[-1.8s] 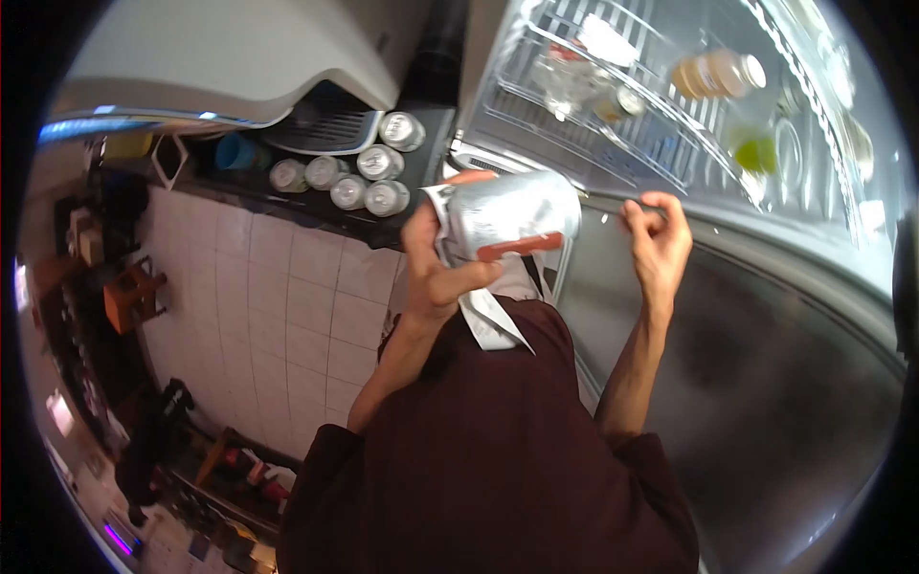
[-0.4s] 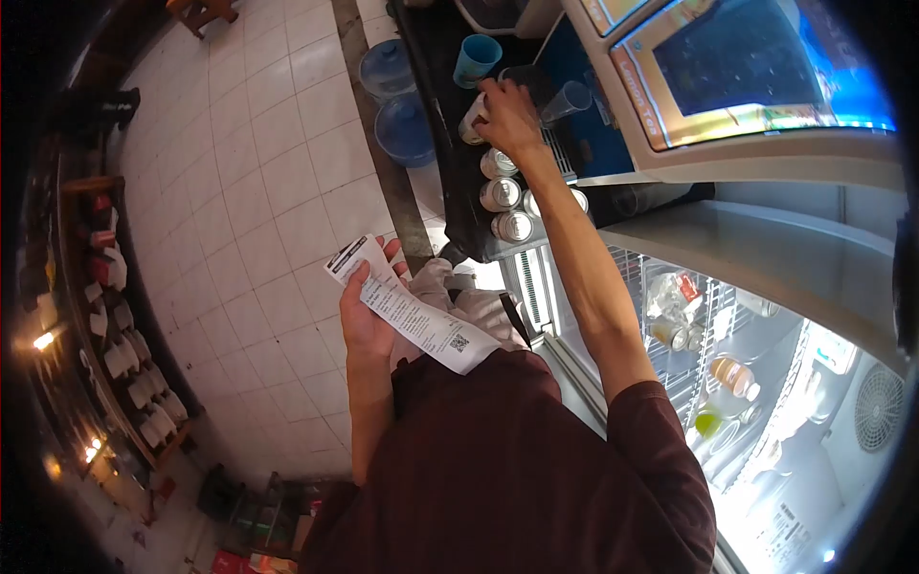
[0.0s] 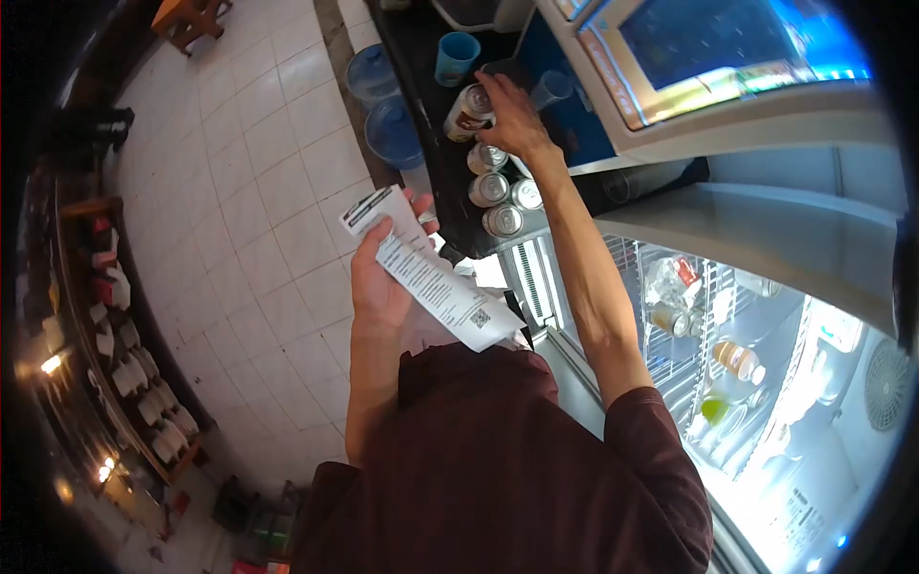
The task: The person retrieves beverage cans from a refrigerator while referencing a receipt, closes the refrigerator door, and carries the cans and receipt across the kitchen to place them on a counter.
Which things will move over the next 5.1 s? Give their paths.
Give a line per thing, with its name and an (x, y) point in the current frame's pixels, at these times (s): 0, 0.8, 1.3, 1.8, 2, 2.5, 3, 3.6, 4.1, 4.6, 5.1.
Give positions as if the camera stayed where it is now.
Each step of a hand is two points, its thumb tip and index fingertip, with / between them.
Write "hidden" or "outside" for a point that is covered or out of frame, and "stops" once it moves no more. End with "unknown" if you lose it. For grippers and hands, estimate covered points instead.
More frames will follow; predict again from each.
white paper receipt: (429, 276) (597, 303) (603, 309) (593, 303) (575, 291) (565, 303) (573, 326) (575, 368) (592, 391) (605, 429) (592, 424)
silver can with red label: (470, 109) (494, 120) stops
silver can with yellow label: (669, 320) (669, 320) (669, 320) (669, 320) (669, 320) (669, 320) (669, 320) (670, 307) (656, 388) (662, 412) (663, 413)
left hand: (386, 219)/(406, 193) (626, 224)/(649, 228) (629, 235)/(649, 236) (613, 219)/(629, 213) (614, 220)/(615, 202) (621, 233)/(624, 235) (652, 303)/(659, 305) (635, 332)/(634, 332) (648, 374)/(658, 351) (649, 427)/(659, 393) (638, 420)/(657, 382)
right hand: (474, 130)/(482, 73) (611, 348)/(608, 330) (617, 353)/(612, 342) (594, 358)/(590, 348) (647, 354)/(650, 340) (709, 346)/(714, 329) (636, 380)/(639, 373) (659, 313)/(673, 315) (665, 408)/(673, 380) (677, 427)/(684, 399) (679, 433)/(698, 415)

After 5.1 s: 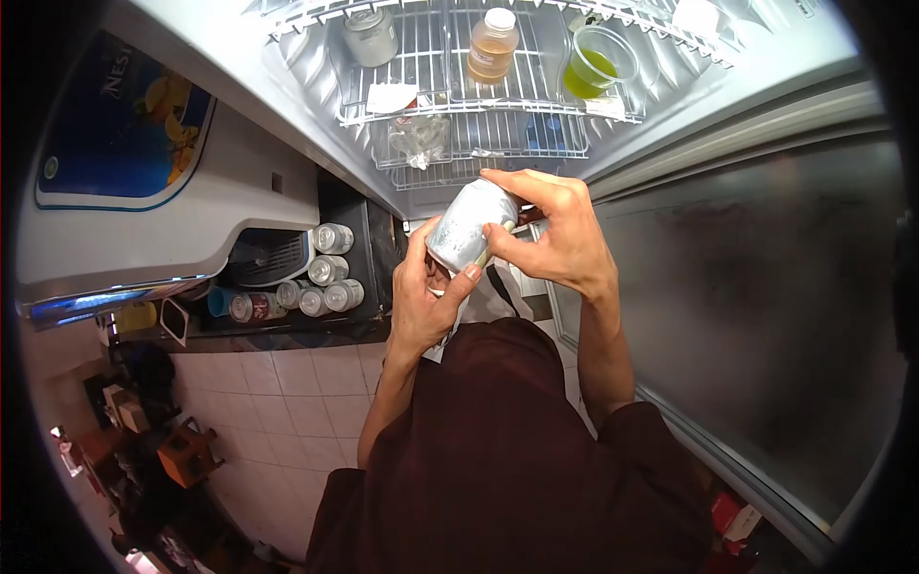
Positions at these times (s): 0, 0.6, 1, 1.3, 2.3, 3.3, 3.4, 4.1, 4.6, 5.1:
white paper receipt: (442, 337) (432, 332) (425, 328) (420, 336) (414, 351) (416, 351) (417, 352) (417, 347) (419, 305) (391, 348)
silver can with yellow label: (471, 227) (452, 224) (453, 227) (455, 249) (443, 274) (452, 273) (452, 272) (448, 269) (439, 267) (402, 273)
left hand: (475, 263)/(447, 216) (465, 260)/(431, 215) (458, 254)/(438, 215) (451, 273)/(446, 233) (449, 292)/(443, 256) (458, 293)/(445, 253) (458, 292)/(444, 253) (449, 287)/(441, 251) (457, 285)/(434, 251) (388, 302)/(398, 256)
right hand: (487, 219)/(489, 165) (472, 226)/(475, 174) (473, 233)/(464, 181) (481, 260)/(463, 215) (470, 271)/(461, 246) (474, 277)/(469, 247) (475, 275)/(472, 248) (490, 260)/(492, 243) (486, 258)/(490, 249) (517, 235)/(521, 231)

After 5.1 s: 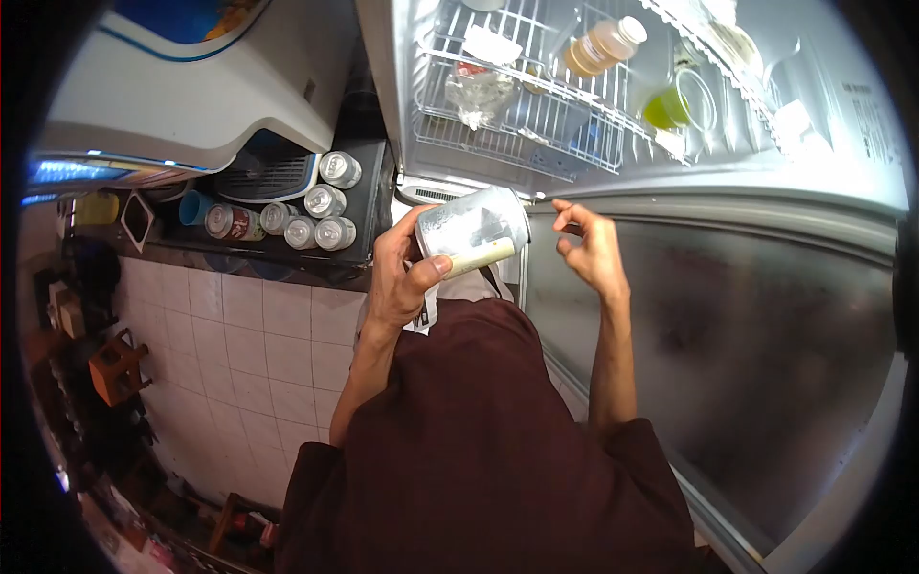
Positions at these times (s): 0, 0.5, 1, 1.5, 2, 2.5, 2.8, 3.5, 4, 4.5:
white paper receipt: (425, 311) (428, 393) (343, 416) (230, 427) (210, 401) (254, 350) (326, 327) (228, 361) (229, 369) hidden
silver can with red label: (227, 221) (227, 221) (227, 221) (227, 221) (227, 221) (227, 221) (227, 221) (227, 221) (227, 221) (269, 197)
silver can with yellow label: (472, 232) (441, 323) (320, 381) (173, 324) (208, 231) (203, 235) (200, 238) (193, 244) (193, 244) (229, 223)
glass refrigerator door: (732, 366) (732, 366) (732, 366) (732, 366) (732, 366) (732, 366) (732, 357) (512, 412) (95, 334) (95, 334)
left hand: (448, 260)/(452, 211) (432, 346)/(428, 296) (303, 381)/(331, 351) (190, 387)/(203, 368) (186, 379)/(188, 362) (230, 320)/(237, 309) (311, 273)/(321, 288) (213, 331)/(222, 328) (199, 321)/(213, 321) (247, 238)/(232, 227)
right hand: (558, 227)/(561, 224) (451, 333)/(430, 294) (340, 386)/(305, 352) (186, 323)/(175, 300) (213, 243)/(211, 227) (518, 352)/(528, 344) (656, 421)/(662, 423) (530, 362)/(518, 348) (289, 282)/(300, 254) (258, 229)/(274, 222)

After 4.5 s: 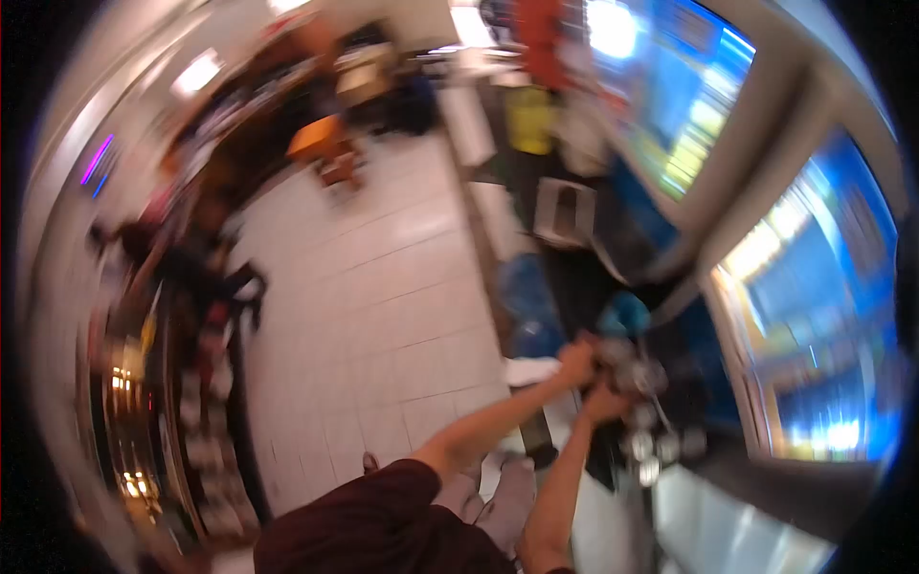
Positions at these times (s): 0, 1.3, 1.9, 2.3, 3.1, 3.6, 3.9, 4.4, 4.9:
white paper receipt: hidden (537, 371) (474, 424) (293, 387) (205, 281) (177, 249) (177, 250) (164, 265) (160, 266)
silver can with red label: (643, 377) (623, 397) (601, 437) (429, 286) (209, 223) (196, 203) (186, 208) (152, 250) (155, 255)
silver can with yellow label: (613, 352) (620, 350) (486, 371) (267, 350) (185, 276) (164, 244) (165, 250) (156, 265) (158, 268)
silver can with pale label: hidden (605, 391) (579, 432) (422, 302) (214, 237) (201, 213) (189, 214) (154, 254) (156, 261)
left hand: (602, 373)/(602, 346) (606, 371)/(615, 330) (507, 388)/(496, 361) (290, 356)/(284, 348) (191, 278)/(191, 285) (169, 240)/(168, 251) (169, 246)/(167, 256) (159, 261)/(157, 270) (159, 266)/(160, 276)
right hand: (603, 369)/(612, 381) (607, 375)/(633, 376) (595, 422)/(622, 417) (417, 314)/(436, 288) (214, 239)/(214, 231) (198, 214)/(202, 209) (187, 210)/(190, 212) (155, 254)/(154, 253) (156, 258)/(156, 256)

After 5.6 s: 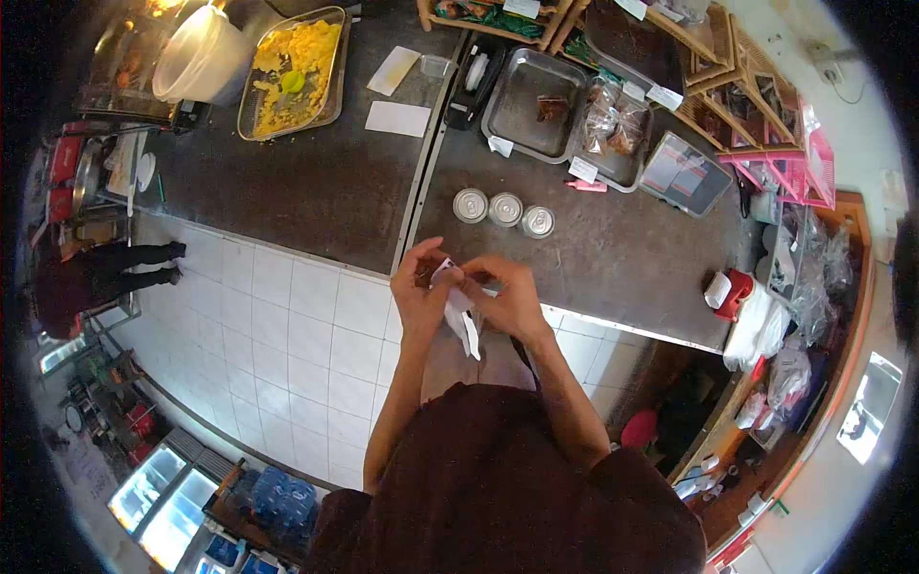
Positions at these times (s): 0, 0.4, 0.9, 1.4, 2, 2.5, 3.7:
white paper receipt: (459, 313) (437, 303) (470, 234) (464, 224) stops
silver can with red label: (537, 221) (537, 221) (525, 216) (512, 212) (483, 198) stops
silver can with yellow label: (470, 205) (470, 205) (467, 174) (477, 176) stops
silver can with pale label: (504, 210) (504, 210) (504, 210) (504, 210) (486, 254) (509, 184) (510, 180)
left hand: (456, 265)/(440, 242) (429, 303)/(429, 297) (460, 222)/(456, 220) (439, 271)/(428, 260) (437, 270)/(426, 261) (437, 271)/(427, 264) (387, 440)/(390, 440)
right hand: (461, 286)/(461, 266) (464, 220)/(471, 181) (473, 189)/(470, 155) (518, 240)/(529, 198) (489, 268)/(492, 240) (519, 194)/(526, 169) (528, 263)/(547, 234)

